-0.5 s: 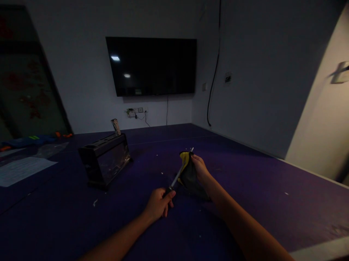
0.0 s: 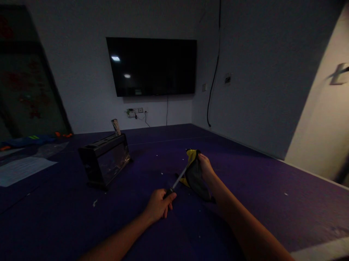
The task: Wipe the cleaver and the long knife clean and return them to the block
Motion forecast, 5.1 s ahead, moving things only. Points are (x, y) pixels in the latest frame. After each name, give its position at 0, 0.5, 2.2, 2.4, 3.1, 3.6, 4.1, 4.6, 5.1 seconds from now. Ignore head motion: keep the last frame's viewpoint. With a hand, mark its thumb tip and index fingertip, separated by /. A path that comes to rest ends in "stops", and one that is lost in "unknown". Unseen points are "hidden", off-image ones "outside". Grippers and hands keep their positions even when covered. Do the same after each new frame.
long knife with black handle: (180, 176) (180, 176) (178, 174) (177, 174) (173, 165) (170, 165) (173, 164) (180, 174) (183, 175)
gray and yellow cloth: (192, 176) (194, 176) (189, 177) (188, 178) (181, 186) (178, 189) (181, 187) (192, 175) (189, 179)
left hand: (176, 193)/(172, 204) (176, 192)/(172, 204) (174, 189)/(171, 206) (174, 189)/(171, 206) (170, 186)/(169, 200) (168, 185)/(169, 196) (170, 186)/(170, 198) (176, 191)/(173, 207) (177, 192)/(173, 207)

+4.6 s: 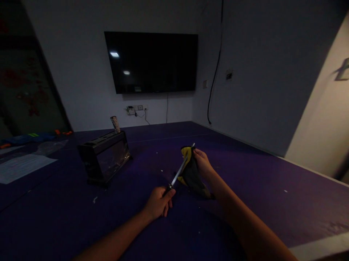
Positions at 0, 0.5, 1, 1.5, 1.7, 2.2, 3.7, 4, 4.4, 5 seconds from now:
long knife with black handle: (179, 172) (181, 173) (160, 158) (159, 157) (160, 158) (161, 158) (164, 160) (159, 158) (166, 162) (163, 159)
gray and yellow cloth: (191, 173) (187, 176) (184, 180) (176, 187) (175, 187) (176, 187) (175, 188) (175, 188) (175, 189) (173, 191)
left hand: (174, 188)/(171, 204) (176, 190)/(172, 204) (163, 180)/(161, 185) (161, 180)/(163, 183) (160, 179)/(163, 189) (163, 180)/(162, 183) (161, 180)/(158, 180) (159, 179)/(154, 179) (161, 182)/(157, 181) (158, 182)/(152, 181)

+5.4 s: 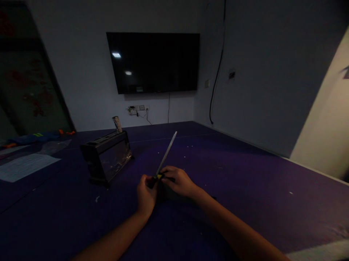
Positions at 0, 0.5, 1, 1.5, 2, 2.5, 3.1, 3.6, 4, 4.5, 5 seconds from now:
long knife with black handle: (164, 159) (166, 160) (168, 158) (162, 156) (149, 156) (94, 129) (65, 145) (78, 128) (89, 116) (107, 121) (105, 130)
left hand: (158, 181)/(153, 181) (160, 182)/(157, 182) (163, 181)/(163, 178) (160, 178)/(164, 176) (153, 174)/(153, 175) (87, 146)/(78, 145) (45, 156)/(36, 150) unknown
right hand: (163, 181)/(159, 182) (164, 177)/(162, 180) (165, 176)/(160, 180) (165, 175)/(164, 182) (166, 174)/(166, 180) (171, 176)/(168, 177) (170, 177)/(169, 179) stops

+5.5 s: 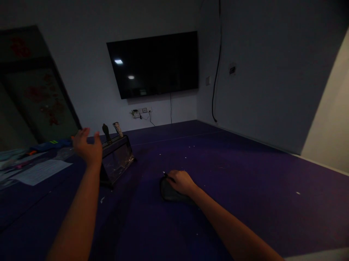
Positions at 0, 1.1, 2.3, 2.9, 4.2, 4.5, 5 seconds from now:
long knife with black handle: (107, 136) (115, 123) hidden (206, 119) (200, 120) stops
gray and yellow cloth: (173, 191) (175, 193) (175, 193) (175, 193) (177, 191) (192, 179) (230, 176)
black knife block: (116, 160) (118, 150) hidden (204, 146) (195, 147) stops
left hand: (99, 135)/(92, 131) (106, 137)/(91, 136) (132, 133)/(131, 132) (126, 133)/(130, 136) (104, 130)/(100, 144) (104, 130)/(100, 143) (106, 129)/(105, 141)
right hand: (168, 180)/(168, 181) (171, 167)/(168, 154) unknown

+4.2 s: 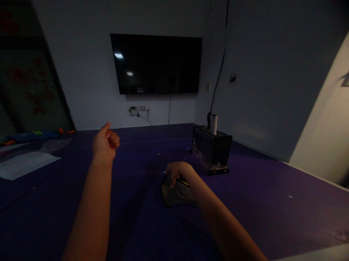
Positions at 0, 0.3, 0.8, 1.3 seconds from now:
gray and yellow cloth: (179, 191) (196, 180) (231, 179) (236, 180)
left hand: (110, 123)/(106, 137) (109, 123)/(106, 137) (112, 123)/(111, 135) (178, 173)/(178, 177)
right hand: (173, 189)/(167, 178) (193, 168)/(190, 167) (229, 155)/(226, 157) (184, 124)/(160, 131)

